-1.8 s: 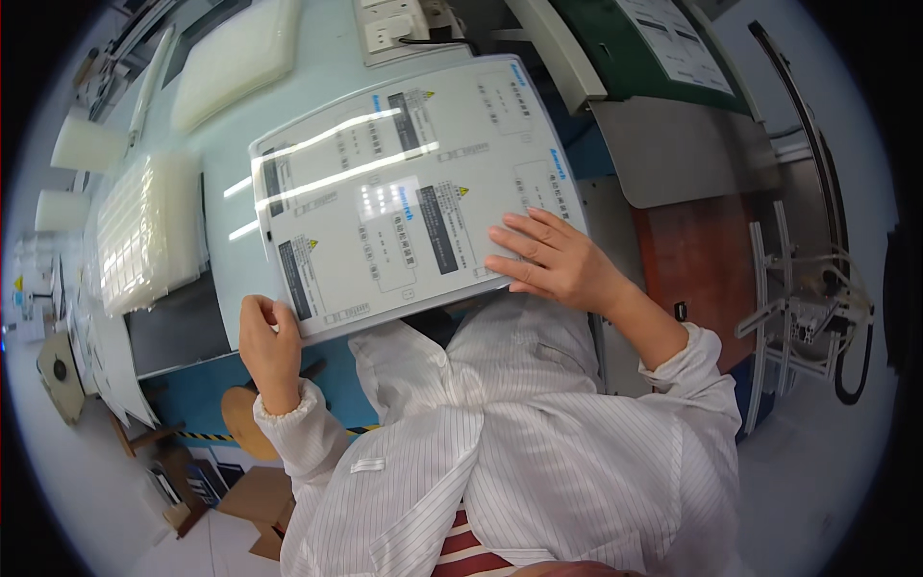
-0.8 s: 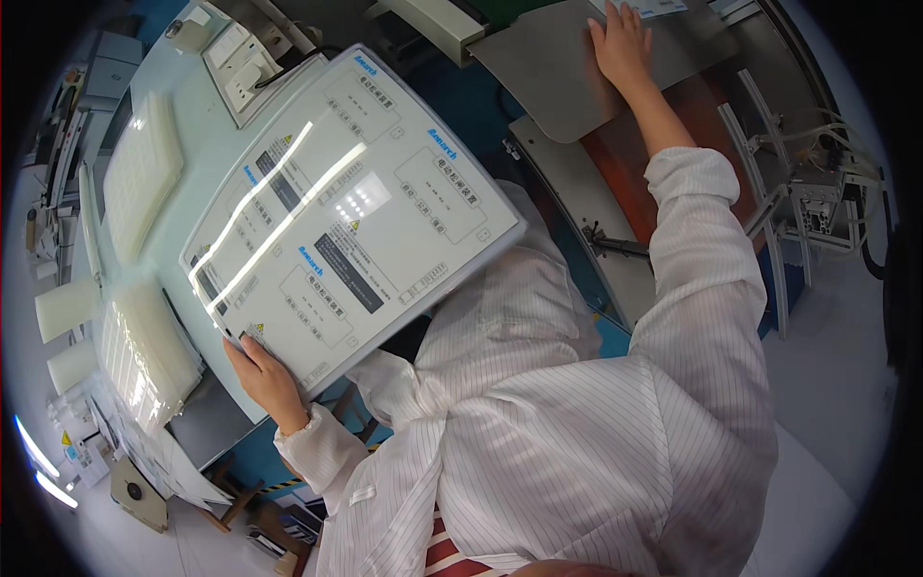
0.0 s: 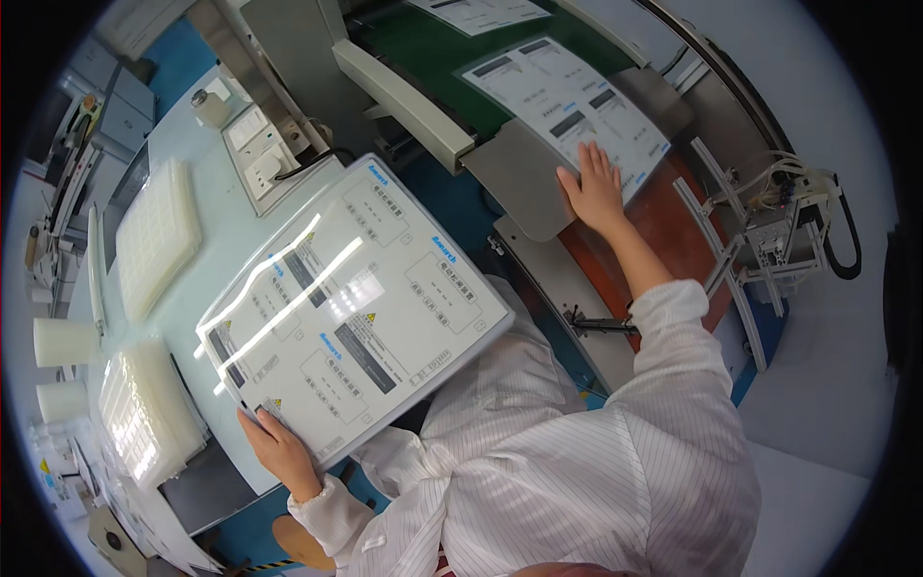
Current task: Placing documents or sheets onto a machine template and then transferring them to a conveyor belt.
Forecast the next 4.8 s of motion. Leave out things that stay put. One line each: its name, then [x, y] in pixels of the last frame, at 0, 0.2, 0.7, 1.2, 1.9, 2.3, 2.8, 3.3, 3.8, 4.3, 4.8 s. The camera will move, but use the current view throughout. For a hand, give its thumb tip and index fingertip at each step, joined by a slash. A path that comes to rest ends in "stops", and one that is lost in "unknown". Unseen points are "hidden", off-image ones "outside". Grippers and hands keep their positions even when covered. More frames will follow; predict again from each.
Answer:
glossy printed label sheet: [570, 113] [554, 141] [360, 231] [289, 405] [310, 363] [329, 331] [355, 316] stops
glossy printed label sheet: [483, 12] [483, 12] [483, 12] [483, 12] [483, 12] [483, 12] [483, 12] [586, 87] [580, 109] [577, 144] [325, 287]
left hand: [258, 413]/[240, 406] [263, 414]/[241, 407] [259, 413]/[238, 407] [266, 445]/[254, 432] [274, 441]/[259, 432] [260, 414]/[248, 409] [256, 418]/[250, 407] [248, 428]/[244, 422] [252, 418]/[251, 411] [260, 414]/[253, 403] [245, 439]/[244, 421]
right hand: [560, 173]/[586, 142] [566, 229]/[584, 179] [524, 242]/[490, 219] [468, 336]/[434, 348] [468, 360]/[437, 342] [465, 363]/[436, 343] [528, 142]/[536, 113] [541, 101]/[557, 82] [546, 144]/[571, 121] [585, 217]/[574, 178] [464, 331]/[426, 338]

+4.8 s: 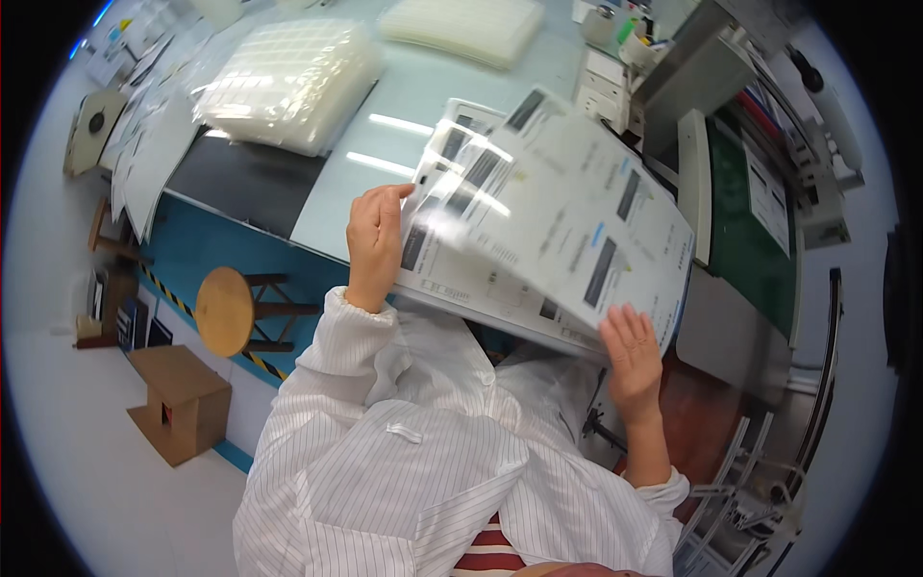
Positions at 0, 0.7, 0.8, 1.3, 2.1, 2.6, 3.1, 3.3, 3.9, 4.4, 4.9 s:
glossy printed label sheet: [570, 209] [536, 221] [540, 229] [538, 239] [538, 239] [538, 239] [538, 239] [538, 239] [538, 239] hidden hidden
glossy printed label sheet: [767, 199] [767, 199] [767, 199] [767, 199] [769, 313] [764, 296] [745, 326] [737, 334] [673, 216] [528, 223] [540, 226]
left hand: [398, 196]/[405, 186] [408, 234]/[402, 212] [410, 235]/[404, 213] [425, 208]/[414, 191] [406, 199]/[391, 178] [402, 201]/[379, 182] [412, 203]/[392, 182] [421, 207]/[402, 184] [413, 203]/[402, 179] [411, 221]/[404, 200] [407, 237]/[398, 215]
right hand: [626, 343]/[612, 319] [590, 348]/[575, 328] [586, 350]/[577, 327] [570, 352]/[567, 327] [730, 306]/[747, 301] [742, 300]/[757, 302] [700, 329]/[727, 334] [673, 359]/[712, 347] [685, 339]/[681, 305] [602, 348]/[585, 327] [582, 357]/[583, 329]

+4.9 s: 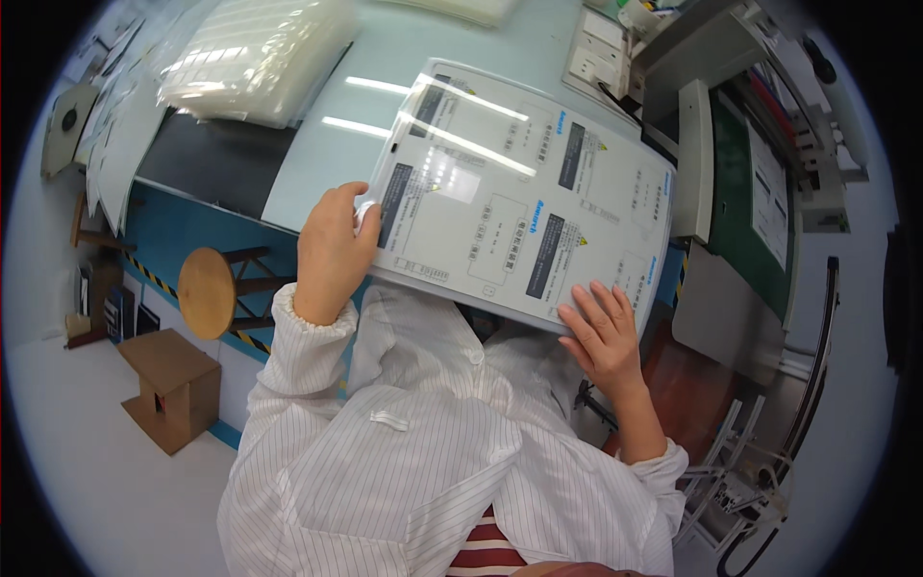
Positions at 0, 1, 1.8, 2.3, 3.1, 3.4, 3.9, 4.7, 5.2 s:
glossy printed label sheet: [767, 195] [765, 298] [757, 278] [735, 315] [515, 197] [512, 195] [511, 205] [529, 204] [529, 204]
glossy printed label sheet: hidden hidden [771, 181] [771, 181] [771, 181] [771, 181] [771, 181] [771, 181] [769, 258]
left hand: [376, 213]/[366, 189] [370, 173]/[359, 168] [370, 173]/[349, 159] [382, 178]/[363, 158] [374, 178]/[392, 173] [372, 195]/[369, 176] [375, 203]/[367, 186] [379, 174]/[358, 155] [361, 173]/[341, 159]
right hand: [569, 336]/[569, 307] [733, 273]/[750, 272] [728, 277]/[744, 287] [664, 343]/[701, 329] [607, 343]/[592, 323] [598, 335]/[583, 314] [602, 337]/[592, 314] [726, 273]/[743, 274] [737, 260]/[751, 263]

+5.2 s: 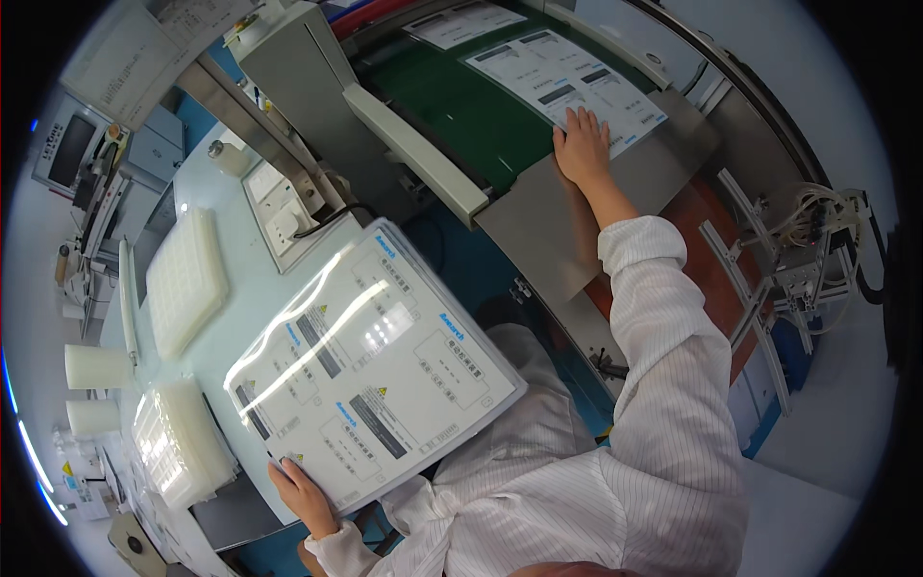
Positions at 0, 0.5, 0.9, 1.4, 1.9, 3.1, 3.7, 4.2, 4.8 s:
glossy printed label sheet: [570, 87] [589, 112] [587, 189] [511, 261] [337, 414] [373, 367] stops
glossy printed label sheet: [464, 23] [464, 23] [464, 23] [464, 23] [464, 23] [464, 23] [562, 81] [577, 93] [601, 154]
left hand: [284, 461]/[273, 458] [292, 455]/[277, 452] [297, 455]/[278, 452] [299, 448]/[278, 446] [273, 473]/[282, 454] [287, 462]/[277, 451] [280, 466]/[272, 458] [276, 464]/[271, 457] [281, 458]/[277, 449]
right hand: [558, 128]/[571, 108] [578, 174]/[597, 148] [587, 287]/[595, 232] [572, 260]/[535, 232] [510, 378]/[481, 387] [536, 238]/[523, 207] [560, 134]/[568, 114] [560, 128]/[569, 112] [583, 207]/[594, 178]

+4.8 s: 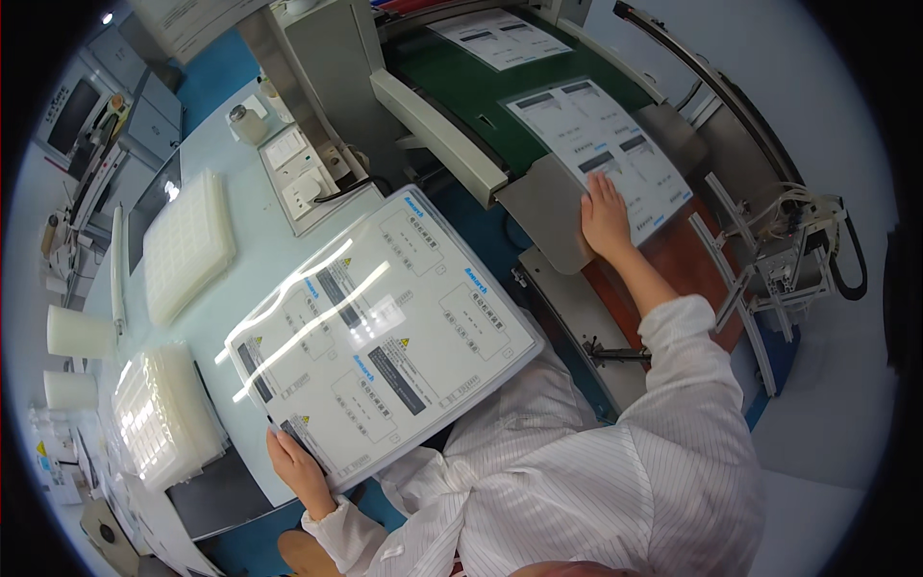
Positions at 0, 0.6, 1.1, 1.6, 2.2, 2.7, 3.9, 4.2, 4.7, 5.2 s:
glossy printed label sheet: [603, 151] [578, 171] [345, 385] [346, 362] [371, 353] [379, 354] [382, 335] [382, 335] [382, 335] hidden
glossy printed label sheet: [500, 38] [500, 38] [500, 38] [500, 38] [500, 38] [500, 38] [609, 124] [596, 159] [591, 176] [339, 371]
left hand: [278, 432]/[273, 424] [286, 427]/[279, 420] [276, 439]/[291, 439] [287, 430]/[286, 436] [285, 454]/[282, 440] [277, 457]/[274, 438] [284, 433]/[263, 431] [288, 429]/[267, 426] [299, 426]/[270, 420] [268, 450]/[287, 434]
right hand: [583, 199]/[594, 174] [599, 239]/[581, 211] [500, 375]/[467, 383] [495, 379]/[460, 385] [502, 321]/[485, 288] [515, 303]/[509, 282] [583, 148]/[603, 134] [578, 209]/[601, 181] [604, 236]/[592, 205] [493, 371]/[462, 381]

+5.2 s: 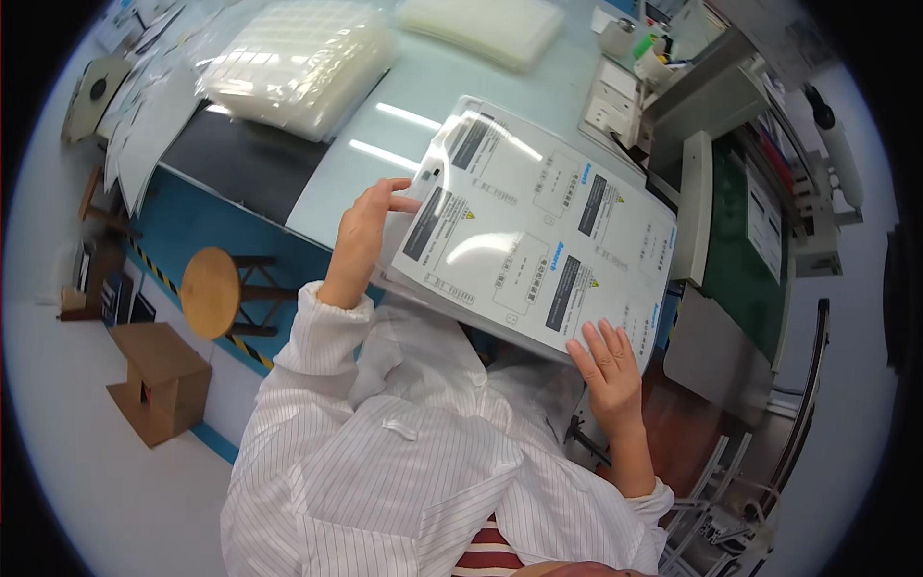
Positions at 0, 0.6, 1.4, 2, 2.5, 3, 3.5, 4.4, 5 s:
glossy printed label sheet: [537, 231] [518, 236] [537, 246] stops
glossy printed label sheet: [763, 224] [763, 224] [763, 224] [758, 309] [759, 299] [760, 298] hidden hidden [740, 344]
left hand: [392, 190]/[413, 202] [403, 218]/[388, 219] [421, 205]/[408, 178] [395, 195]/[372, 171] [397, 192]/[372, 171] [405, 196]/[383, 174] [408, 199]/[383, 175] [415, 200]/[390, 175] [422, 200]/[397, 175]
right hand: [596, 361]/[578, 342] [578, 361]/[567, 338] [703, 332]/[719, 326] [729, 307]/[744, 310] stops

